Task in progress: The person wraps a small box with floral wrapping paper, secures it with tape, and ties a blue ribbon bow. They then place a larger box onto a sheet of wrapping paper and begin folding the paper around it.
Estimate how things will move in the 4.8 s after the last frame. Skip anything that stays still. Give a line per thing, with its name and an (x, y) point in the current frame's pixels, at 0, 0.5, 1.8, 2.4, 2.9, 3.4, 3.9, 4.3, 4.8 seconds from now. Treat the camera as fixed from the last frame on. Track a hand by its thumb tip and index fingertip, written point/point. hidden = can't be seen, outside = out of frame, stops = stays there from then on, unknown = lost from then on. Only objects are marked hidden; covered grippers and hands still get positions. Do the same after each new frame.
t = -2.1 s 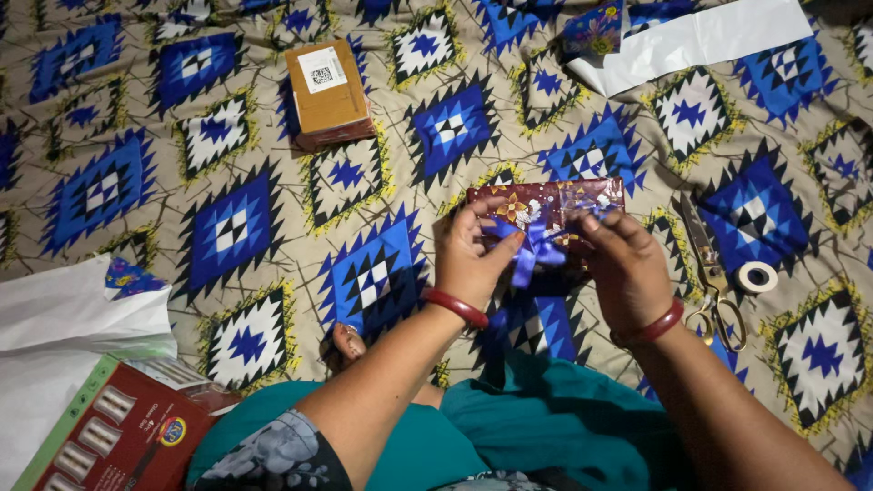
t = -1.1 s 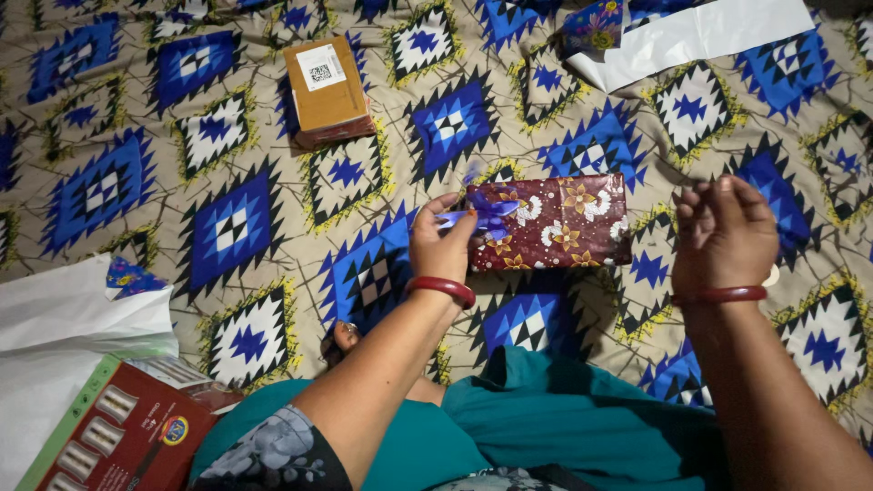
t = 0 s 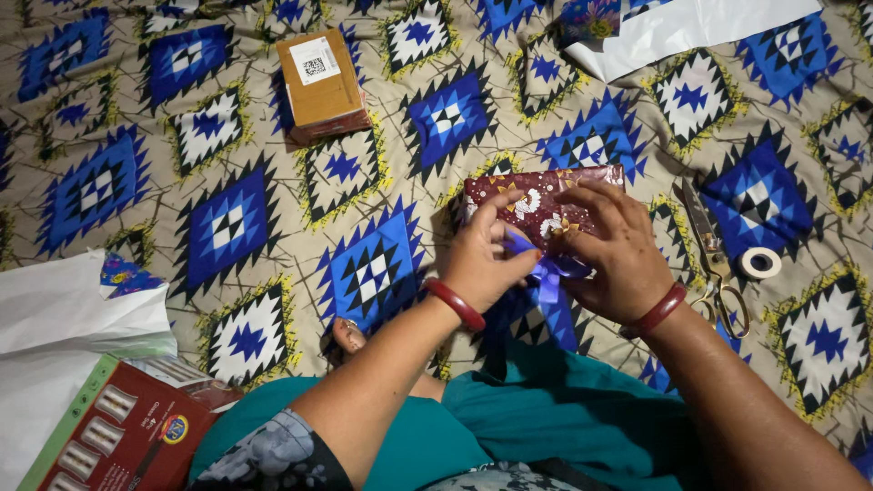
blue ribbon bow: (546, 265) (560, 203) (539, 223) (541, 223) (547, 204) (547, 202) (562, 196) (568, 194) (568, 190)
left hand: (533, 259)/(519, 198) (482, 200)/(510, 213) (536, 254)/(537, 247) (539, 251)/(531, 244) (495, 210)/(499, 206) (470, 204)/(465, 206) (449, 188)/(459, 180) (448, 193)/(463, 184) (445, 205)/(421, 167)
right hand: (567, 274)/(552, 243) (586, 225)/(585, 230) (559, 254)/(545, 228) (565, 239)/(555, 237) (592, 218)/(586, 218) (598, 211)/(599, 207) (620, 199)/(619, 197) (635, 193)/(634, 188) (607, 207)/(617, 193)

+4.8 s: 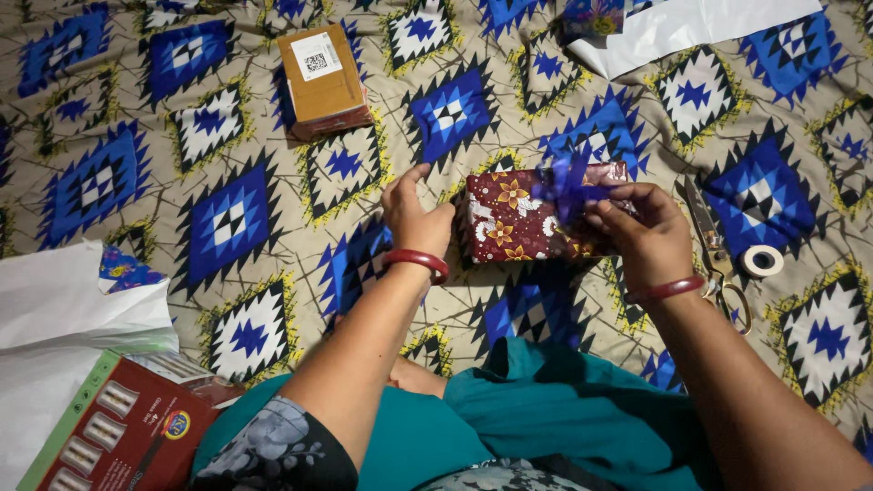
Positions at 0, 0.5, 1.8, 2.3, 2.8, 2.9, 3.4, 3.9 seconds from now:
blue ribbon bow: (567, 187) (513, 195) (522, 187) (499, 193) (486, 175) (476, 173) (466, 171) (459, 160)
small gift box in maroon floral paper: (550, 213) (550, 213) (550, 213) (550, 213) (530, 203) (513, 205) (499, 209) (497, 208)
left hand: (445, 202)/(421, 165) (478, 199)/(469, 177) (470, 227)/(453, 186) (472, 225)/(454, 184) (445, 172)/(432, 175) (424, 163)/(413, 159) (489, 227)/(475, 190) (499, 225)/(474, 169)
right hand: (606, 203)/(616, 190) (534, 264)/(522, 237) (530, 262)/(526, 218) (515, 264)/(509, 220) (605, 215)/(602, 216) (575, 240)/(577, 244) (574, 248)/(586, 248) (564, 255)/(571, 249)

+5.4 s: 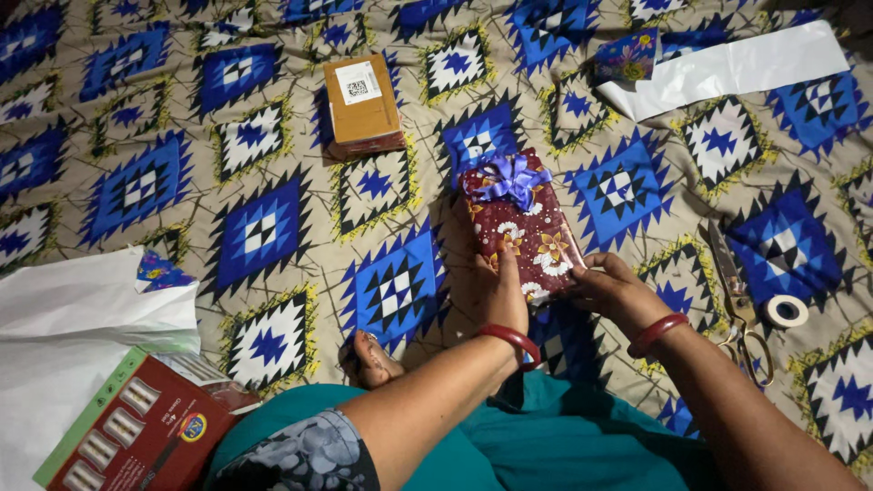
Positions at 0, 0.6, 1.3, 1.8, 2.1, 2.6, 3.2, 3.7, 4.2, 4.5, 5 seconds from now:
blue ribbon bow: (510, 180) (534, 151) (345, 164) (306, 168) (306, 168) (306, 168) (305, 170) (331, 146) (348, 135) stops
small gift box in maroon floral paper: (521, 226) (531, 200) (370, 212) (337, 211) (337, 211) (337, 211) (331, 210) (352, 193) (364, 186) stops
red and green glass set box: (143, 426) (143, 426) (143, 426) (143, 426) (143, 426) (143, 426) (143, 426) (143, 426) (143, 426) (136, 438) (190, 422)
left hand: (497, 243)/(489, 236) (498, 214)/(468, 205) (541, 213)/(501, 180) (539, 204)/(499, 178) (539, 206)/(502, 178) (552, 207)/(513, 172) (366, 283)/(259, 216) (371, 263)/(281, 192) (322, 294)/(299, 238) (223, 432)/(241, 380) (191, 433)/(239, 378)
right hand: (581, 269)/(579, 265) (580, 262)/(579, 246) (458, 229)/(444, 231) (413, 226)/(408, 221) (405, 228)/(415, 234) (541, 296)/(526, 289) (532, 325)/(524, 319) (518, 324)/(510, 319) (526, 312)/(521, 307) (530, 315)/(525, 305) (531, 321)/(531, 310)

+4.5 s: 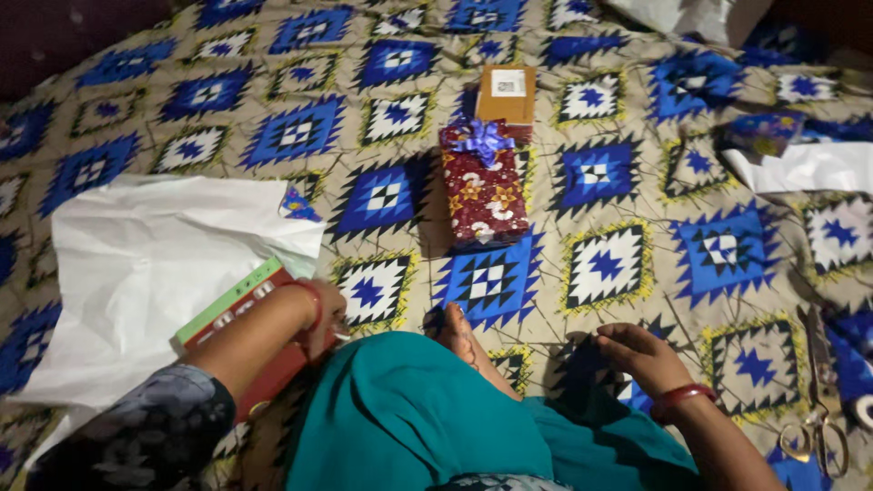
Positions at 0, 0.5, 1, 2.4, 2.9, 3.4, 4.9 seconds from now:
red and green glass set box: (252, 334) (298, 336) (341, 262) (782, 350) (792, 361) outside outside
blue floral wrapping paper sheet with white back: (157, 280) (157, 280) (157, 280) (157, 280) (197, 217) (228, 143) (744, 299)
left hand: (312, 356)/(331, 321) (291, 346)/(331, 318) (329, 257)/(358, 210) (299, 276)/(273, 240) (292, 280)/(257, 260) (246, 208)/(238, 175) (652, 381)/(673, 374)
right hand: (605, 342)/(600, 334) (608, 345)/(608, 338) (606, 345)/(604, 335) (834, 340)/(808, 343) (857, 354)/(840, 351) (867, 345)/outside outside

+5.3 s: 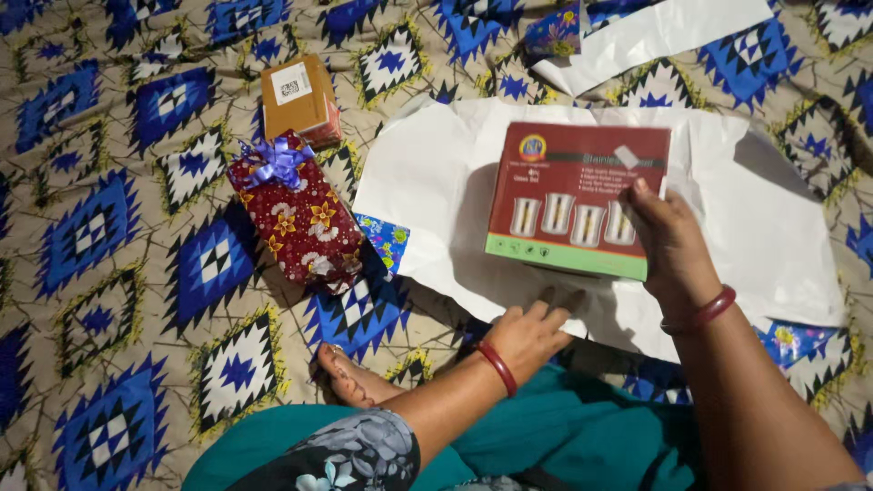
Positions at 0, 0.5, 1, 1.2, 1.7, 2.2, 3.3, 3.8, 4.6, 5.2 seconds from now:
red and green glass set box: (578, 199) (567, 211) stops
blue floral wrapping paper sheet with white back: (607, 232) (596, 227) stops
left hand: (554, 346)/(556, 343) (526, 343)/(523, 343) (431, 255)/(418, 237) (456, 273)/(417, 259) (428, 266)/(380, 220) (378, 239)/(380, 212) (399, 267)/(431, 217) (392, 237)/(394, 242) (388, 245)/(392, 243) (382, 240)/(391, 238)
right hand: (639, 181)/(622, 176) (619, 212)/(613, 228) (608, 202)/(650, 183) (609, 214)/(631, 204) (605, 214)/(622, 201) (591, 224)/(619, 199) (592, 221)/(614, 205) (592, 221)/(620, 203) (593, 222)/(616, 205) (593, 221)/(611, 206)

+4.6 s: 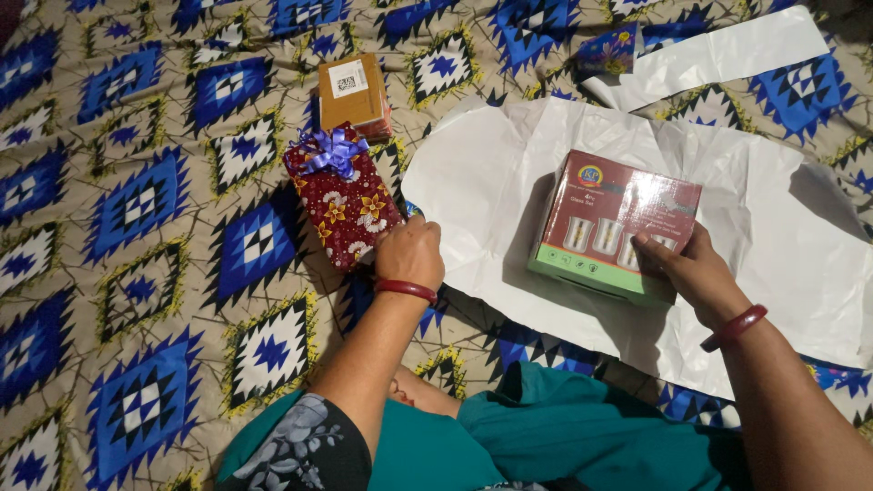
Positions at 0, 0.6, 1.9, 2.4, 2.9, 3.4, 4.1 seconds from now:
red and green glass set box: (617, 225) (616, 224) (640, 236) (647, 234) (634, 244) stops
blue floral wrapping paper sheet with white back: (640, 244) (638, 241) (663, 230) (664, 235) (664, 236) (667, 238) (651, 249)
left hand: (427, 243)/(431, 241) (427, 238)/(436, 237) (572, 341)/(591, 323) (573, 373)/(618, 343) (453, 326)/(488, 239) (489, 302)/(496, 288) (481, 281)/(471, 270)
right hand: (642, 237)/(664, 221) (642, 236)/(659, 222) (625, 255)/(633, 219) (626, 260)/(635, 223) (609, 343)/(632, 324) (543, 352)/(563, 309) (531, 333)/(517, 293)

